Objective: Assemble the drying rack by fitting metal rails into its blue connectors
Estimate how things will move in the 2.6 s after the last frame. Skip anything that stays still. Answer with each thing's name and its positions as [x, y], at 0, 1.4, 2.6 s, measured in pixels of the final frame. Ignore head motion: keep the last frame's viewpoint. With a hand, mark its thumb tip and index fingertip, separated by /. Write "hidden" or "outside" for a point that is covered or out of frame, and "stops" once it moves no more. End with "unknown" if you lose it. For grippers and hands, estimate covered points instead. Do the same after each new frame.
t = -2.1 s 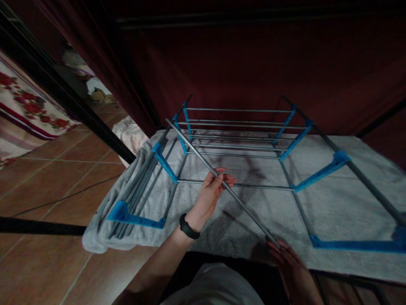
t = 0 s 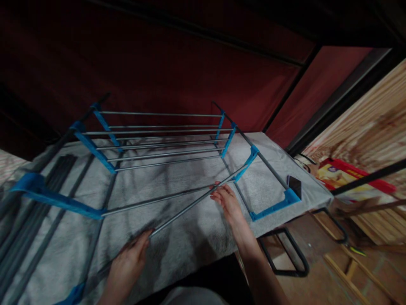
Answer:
gray metal rail: [204, 197] [190, 211] [189, 211]
left hand: [145, 243]/[153, 232] [110, 228]/[105, 228] [133, 220]/[132, 223]
right hand: [218, 188]/[218, 187] [236, 210]/[236, 204] [232, 207]/[233, 200]

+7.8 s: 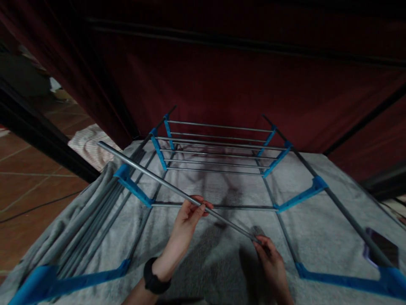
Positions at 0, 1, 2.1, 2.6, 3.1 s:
gray metal rail: [193, 201] [201, 199] [197, 212] [198, 210] [201, 201]
left hand: [205, 205]/[202, 201] [210, 200]/[205, 193] [171, 181]/[168, 177] [178, 185]/[179, 181] [196, 192]/[194, 188]
right hand: [256, 244]/[255, 240] [263, 249]/[262, 244] unknown

